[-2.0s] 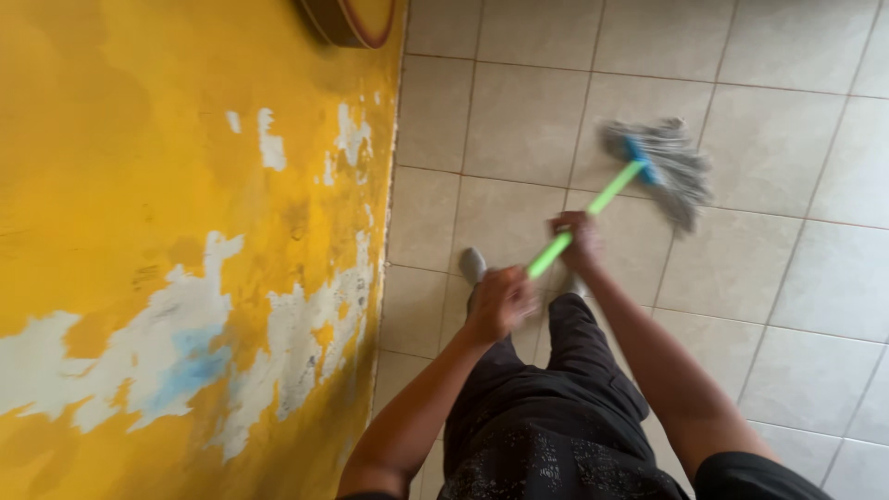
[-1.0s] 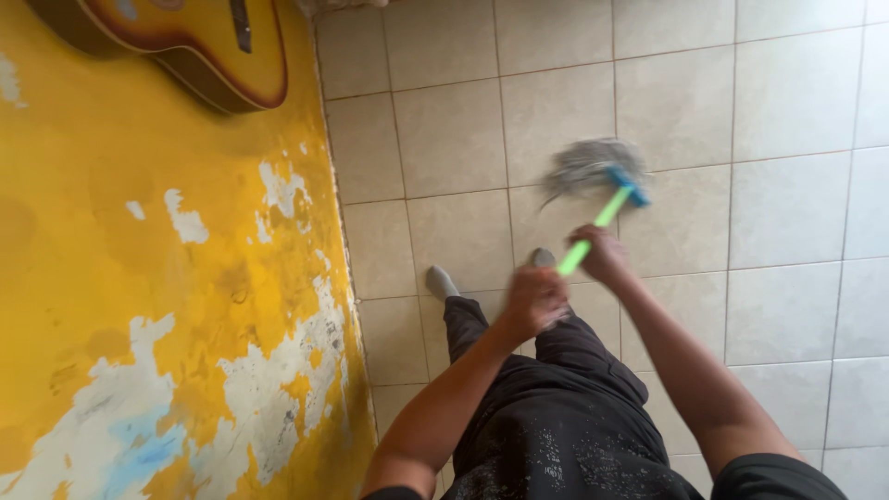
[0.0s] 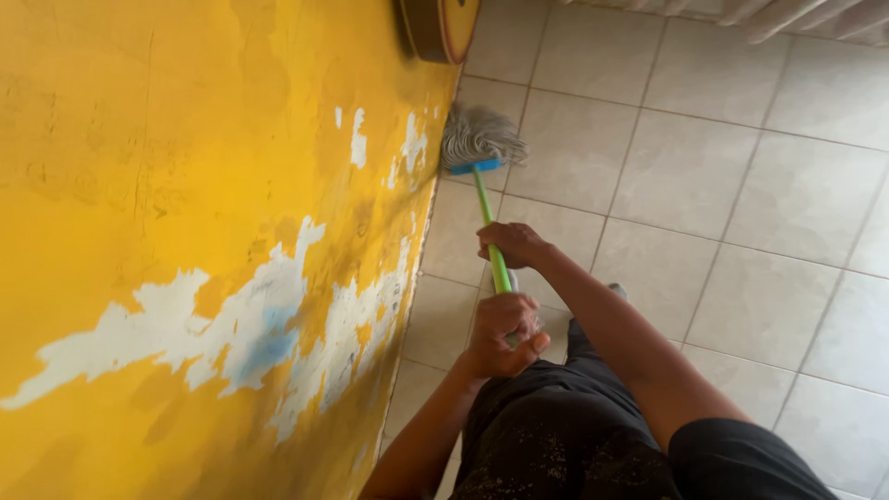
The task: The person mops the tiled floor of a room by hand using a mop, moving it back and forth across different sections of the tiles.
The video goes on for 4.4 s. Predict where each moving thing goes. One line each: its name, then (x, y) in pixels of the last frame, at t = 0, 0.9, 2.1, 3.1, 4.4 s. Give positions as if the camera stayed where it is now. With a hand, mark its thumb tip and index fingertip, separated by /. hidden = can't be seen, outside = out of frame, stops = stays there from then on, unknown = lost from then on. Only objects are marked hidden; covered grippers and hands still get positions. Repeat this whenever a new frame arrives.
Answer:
string mop with green handle: (486, 208) (570, 167) outside (804, 41) (756, 3)
left hand: (549, 334)/(520, 339) (543, 241)/(549, 257) outside (816, 103)/(817, 117) (818, 80)/(795, 110)
right hand: (484, 255)/(489, 247) (521, 203)/(528, 206) (775, 171)/(778, 174) (711, 121)/(707, 121) (653, 90)/(662, 85)

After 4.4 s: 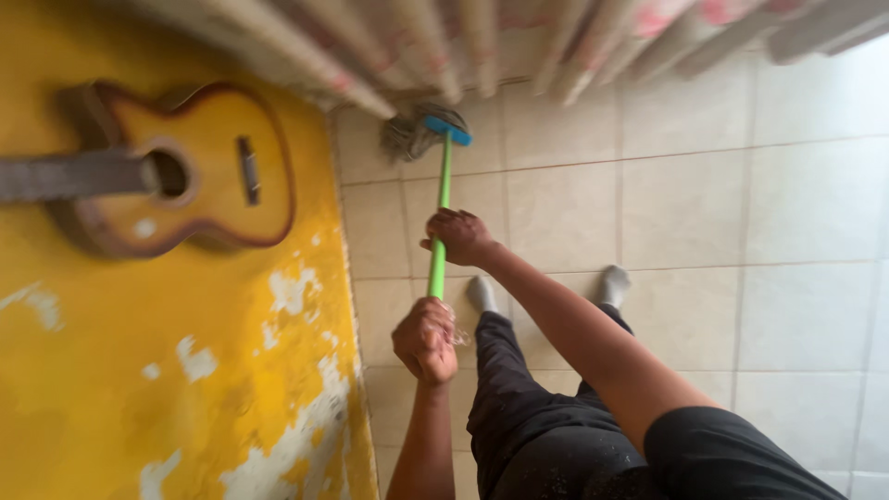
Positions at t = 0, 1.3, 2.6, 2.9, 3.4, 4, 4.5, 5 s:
string mop with green handle: (444, 194) (486, 214) (606, 210) (478, 275) (610, 273) (810, 267) (500, 290) (612, 296)
left hand: (432, 330)/(441, 339) (523, 342)/(536, 339) (579, 336)/(590, 341) (551, 469)/(539, 428) (640, 428)/(630, 430) (789, 333)/(789, 353) (549, 446)/(550, 439) (649, 456)/(633, 453)
right hand: (425, 245)/(434, 236) (475, 265)/(485, 256) (564, 246)/(570, 244) (462, 306)/(479, 300) (560, 295)/(570, 294) (731, 260)/(742, 270) (480, 307)/(496, 301) (568, 315)/(581, 312)

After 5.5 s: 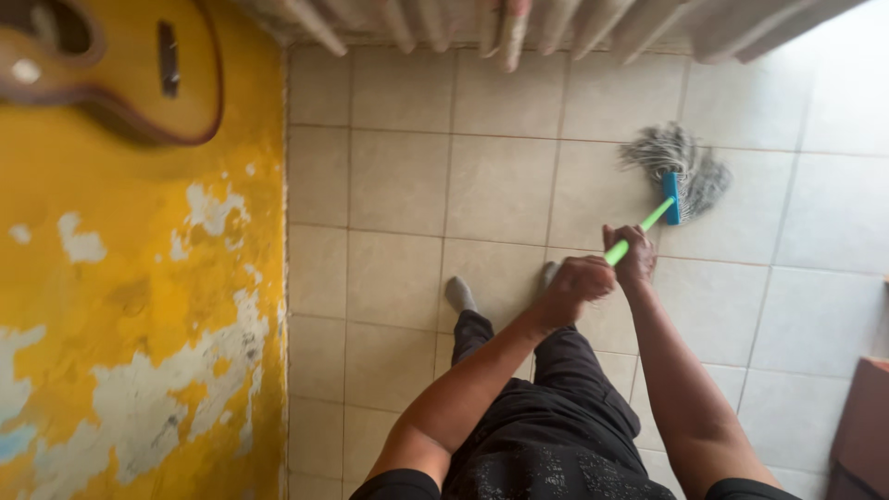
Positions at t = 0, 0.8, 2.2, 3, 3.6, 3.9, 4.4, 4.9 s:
string mop with green handle: (649, 221) (354, 244) (369, 242) (676, 233) (443, 248) (365, 261) (584, 259) (668, 284)
left hand: (606, 276)/(608, 287) (320, 352)/(343, 359) (340, 359)/(362, 365) (654, 319)/(655, 317) (381, 369)/(398, 386) (338, 376)/(355, 386) (582, 358)/(571, 366) (655, 364)/(650, 375)
right hand: (606, 228)/(614, 239) (357, 291)/(372, 282) (369, 282)/(386, 277) (629, 249)/(641, 260) (417, 283)/(429, 285) (358, 305)/(373, 297) (541, 273)/(550, 274) (627, 288)/(638, 293)

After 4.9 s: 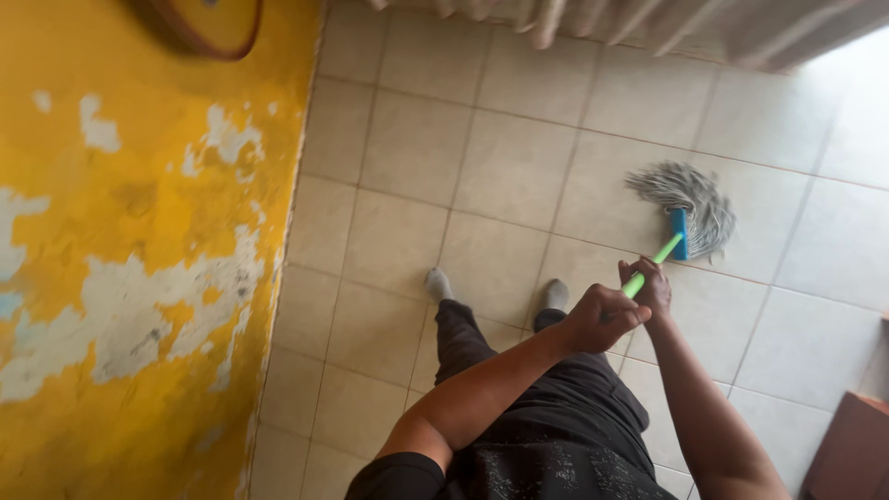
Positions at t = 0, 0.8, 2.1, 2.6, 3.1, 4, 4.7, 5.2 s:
string mop with green handle: (663, 253) (275, 185) (447, 204) (447, 212) (631, 260) (368, 148) (605, 218) (388, 177)
left hand: (639, 314)/(633, 327) (302, 243)/(288, 261) (375, 293)/(375, 316) (378, 316)/(376, 335) (590, 307)/(576, 320) (297, 237)/(311, 264) (552, 260)/(548, 270) (321, 275)/(338, 295)
right hand: (620, 264)/(630, 271) (299, 226)/(310, 220) (409, 238)/(417, 242) (414, 253)/(429, 255) (599, 264)/(606, 270) (360, 198)/(373, 196) (573, 225)/(579, 230) (366, 227)/(381, 227)

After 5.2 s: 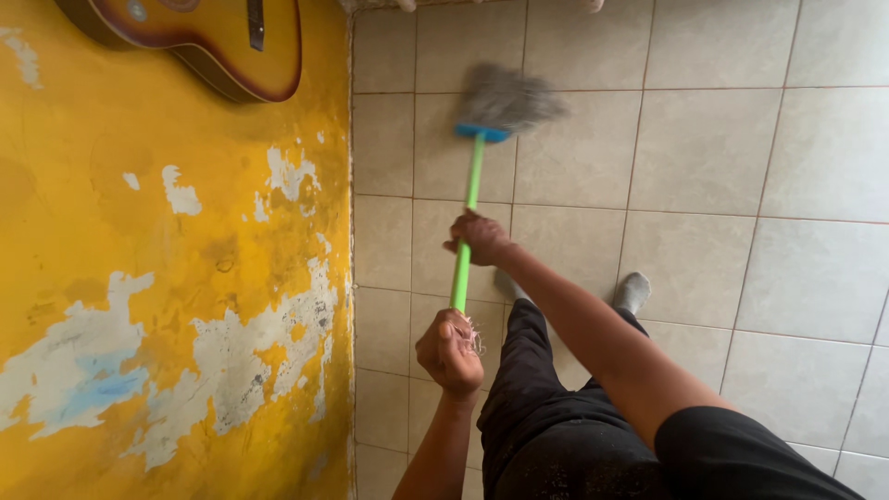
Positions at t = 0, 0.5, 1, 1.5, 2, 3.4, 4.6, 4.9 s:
string mop with green handle: (472, 196) (560, 236) (874, 218) (691, 176) (709, 155) outside outside outside
left hand: (443, 324)/(460, 340) (566, 397)/(557, 411) (848, 309)/(844, 316) (706, 306)/(694, 324) (848, 287)/(822, 309) outside outside outside
right hand: (446, 247)/(460, 243) (511, 285)/(521, 279) (776, 232)/(784, 237) (606, 222)/(613, 223) (624, 226)/(631, 218) (791, 133)/(800, 134) outside outside

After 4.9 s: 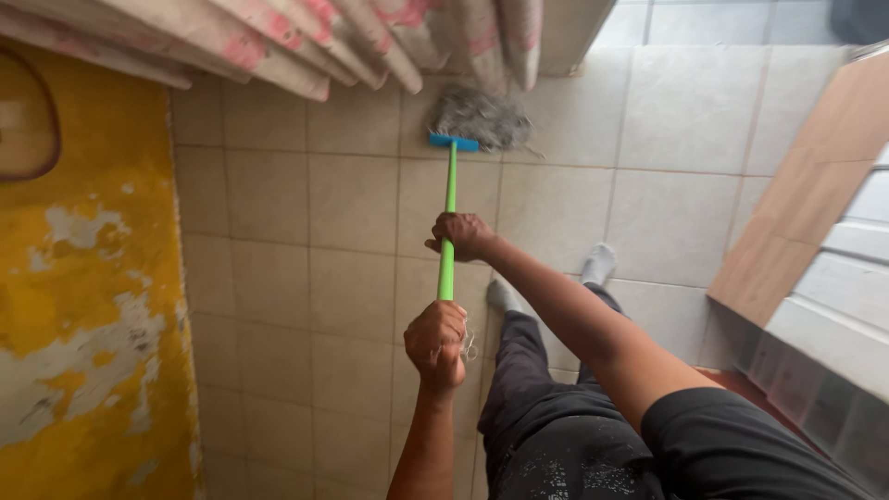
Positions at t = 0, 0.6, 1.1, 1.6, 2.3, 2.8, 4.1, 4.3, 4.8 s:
string mop with green handle: (451, 200) (696, 138) (702, 156) (536, 210) (866, 130) (775, 269) (631, 165) (605, 168) (802, 102)
left hand: (448, 336)/(452, 343) (666, 225)/(647, 239) (643, 251)/(654, 242) (452, 324)/(445, 347) (885, 194)/(856, 213) (795, 364)/(748, 367) (641, 300)/(633, 318) (641, 301)/(629, 320) (865, 196)/(826, 218)
right hand: (428, 244)/(445, 244) (634, 174)/(650, 182) (618, 197)/(637, 204) (464, 248)/(481, 254) (763, 152)/(771, 156) (681, 271)/(689, 285) (570, 221)/(581, 223) (558, 224)/(569, 221) (727, 147)/(736, 150)

